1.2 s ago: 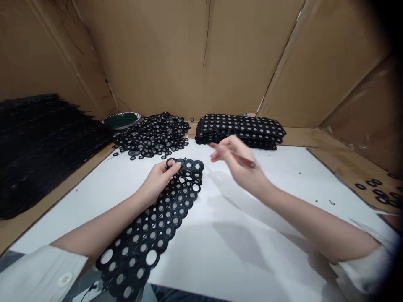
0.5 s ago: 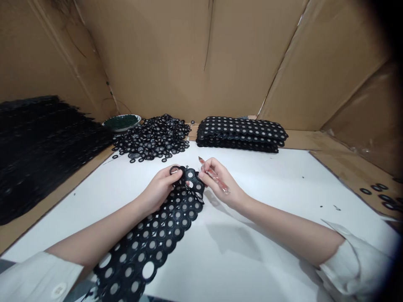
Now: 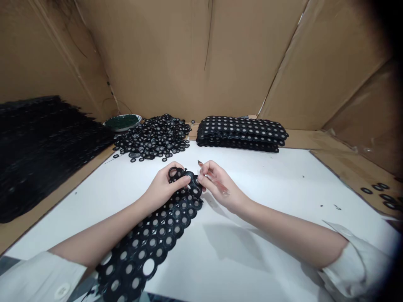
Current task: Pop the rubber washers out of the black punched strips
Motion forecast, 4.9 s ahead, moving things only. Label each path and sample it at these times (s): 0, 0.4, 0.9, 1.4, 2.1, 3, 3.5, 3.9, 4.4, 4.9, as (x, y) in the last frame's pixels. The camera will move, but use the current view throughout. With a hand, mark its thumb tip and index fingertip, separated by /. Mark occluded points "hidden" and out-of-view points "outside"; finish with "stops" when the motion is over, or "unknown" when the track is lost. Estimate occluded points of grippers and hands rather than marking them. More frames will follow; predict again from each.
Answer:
clear and red utility knife: (213, 179) (214, 181) (218, 171) (215, 175) (218, 175) (216, 176) (210, 186) (214, 179) stops
left hand: (190, 178)/(185, 176) (189, 180)/(183, 177) (184, 170)/(187, 175) (181, 167)/(182, 171) (181, 167)/(181, 170) (180, 166)/(183, 170) (181, 169)/(184, 168) (184, 171)/(183, 174) stops
right hand: (199, 177)/(206, 176) (199, 176)/(207, 177) (206, 166)/(204, 167) (209, 170)/(197, 164) (226, 154)/(214, 174) (208, 168)/(208, 176) (200, 180)/(202, 189) (203, 173)/(207, 181) (204, 173)/(206, 179) (202, 172)/(201, 177)

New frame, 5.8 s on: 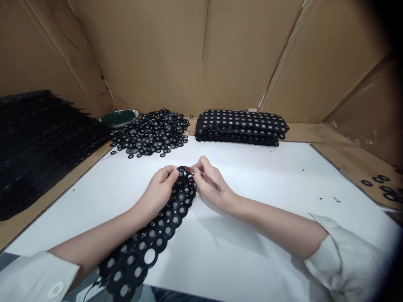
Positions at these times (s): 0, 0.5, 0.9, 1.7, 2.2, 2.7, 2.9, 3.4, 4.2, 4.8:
black punched rubber strip: (157, 225) (157, 222) (158, 223) (158, 231) (158, 228) (160, 232) stops
clear and red utility knife: (206, 179) (220, 161) stops
handful of black rubber washers: hidden hidden hidden hidden (158, 156) (166, 160) (169, 162) (176, 166) hidden hidden
left hand: (180, 169)/(184, 176) (174, 163)/(178, 159) (184, 172)/(184, 164) (185, 177)/(188, 170) (163, 157)/(168, 166) (184, 175)/(185, 174) (189, 180)/(191, 177) (174, 165)/(174, 171) (191, 185)/(189, 192) (178, 174)/(175, 183)
right hand: (196, 171)/(197, 175) (221, 160)/(215, 161) (200, 173)/(195, 171) (194, 176)/(192, 176) (196, 183)/(197, 182) (193, 183)/(191, 183) (191, 188)/(192, 183) (198, 178)/(198, 176) (193, 180)/(199, 182) (193, 188)/(196, 183)

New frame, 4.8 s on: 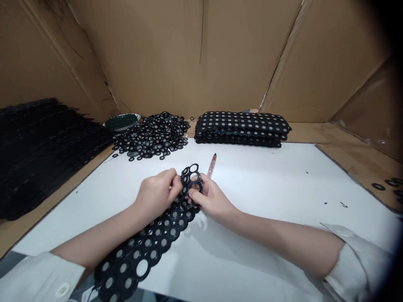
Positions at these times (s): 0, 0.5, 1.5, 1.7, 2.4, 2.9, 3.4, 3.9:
black punched rubber strip: (153, 237) (153, 238) (153, 231) (153, 234) (152, 229) (166, 208) (158, 200) (170, 198)
handful of black rubber washers: hidden hidden (156, 160) (159, 163) (172, 173) (151, 193) hidden hidden
left hand: (174, 177)/(172, 186) (183, 186)/(181, 192) (157, 162)/(162, 175) (173, 174)/(170, 183) (172, 167)/(172, 180) (152, 187)/(160, 204) (137, 180)/(136, 186) (156, 158)/(148, 160)
right hand: (189, 192)/(192, 186) (192, 193)/(194, 186) (190, 189)/(193, 197) (190, 187)/(189, 196) (193, 180)/(199, 184) (210, 162)/(210, 164) (202, 178)/(210, 186) (203, 199)/(197, 195)

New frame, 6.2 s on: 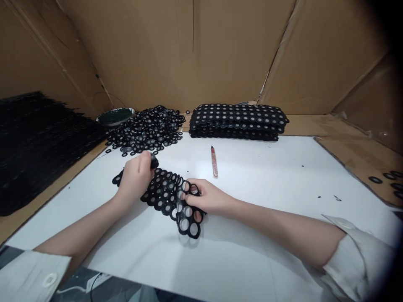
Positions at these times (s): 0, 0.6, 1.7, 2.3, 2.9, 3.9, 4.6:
black punched rubber strip: (165, 193) (172, 205) (173, 206) (177, 205) (172, 198) (172, 199) (174, 204)
left hand: (155, 160)/(156, 178) (181, 179)/(173, 187) (182, 182)/(174, 185) (174, 181)/(165, 187) (166, 168)/(162, 181) (172, 168)/(169, 178) (181, 178)/(173, 181)
right hand: (183, 198)/(185, 197) (184, 195)/(186, 196) (190, 202)/(180, 192) (190, 198)/(186, 193) (186, 195)/(184, 193) (189, 201)/(179, 190) (190, 201)/(178, 190)

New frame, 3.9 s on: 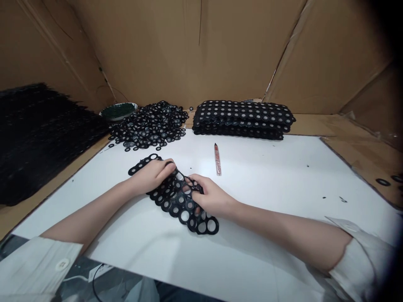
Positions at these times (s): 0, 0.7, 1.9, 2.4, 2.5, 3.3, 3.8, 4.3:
black punched rubber strip: (175, 195) (177, 199) (180, 198) (176, 190) (174, 190) (179, 188) (188, 185) (185, 181)
left hand: (175, 163)/(172, 173) (184, 174)/(176, 176) (184, 183)/(175, 182) (136, 133)/(142, 154) (141, 130)/(137, 148) (148, 112)/(147, 114) (194, 194)/(177, 186) (162, 155)/(160, 170)
right hand: (192, 196)/(182, 186) (193, 197)/(181, 186) (197, 190)/(189, 178) (193, 189)/(189, 182) (188, 185)/(189, 183) (190, 189)/(194, 184) (193, 187)/(194, 175) (190, 191)/(197, 177)

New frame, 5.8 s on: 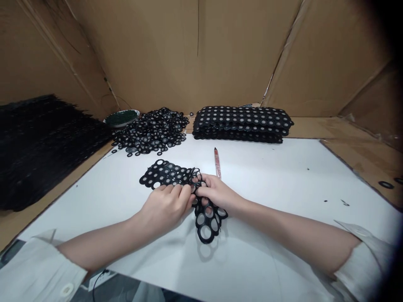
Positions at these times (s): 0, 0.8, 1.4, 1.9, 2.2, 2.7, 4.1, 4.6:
black punched rubber strip: (190, 183) (188, 191) (188, 190) (189, 183) (188, 187) (190, 188) (190, 191) (189, 188)
left hand: (191, 199)/(182, 204) (181, 179)/(175, 186) (167, 170)/(164, 181) (186, 196)/(183, 198) (162, 163)/(162, 174) (178, 172)/(173, 185) (182, 178)/(177, 180) (191, 190)/(183, 186)
right hand: (197, 194)/(192, 185) (196, 196)/(189, 193) (200, 196)/(186, 190) (187, 189)/(191, 194) (191, 192)/(192, 196) (191, 191)/(195, 195) (190, 189)/(190, 190) (191, 190)/(191, 192)

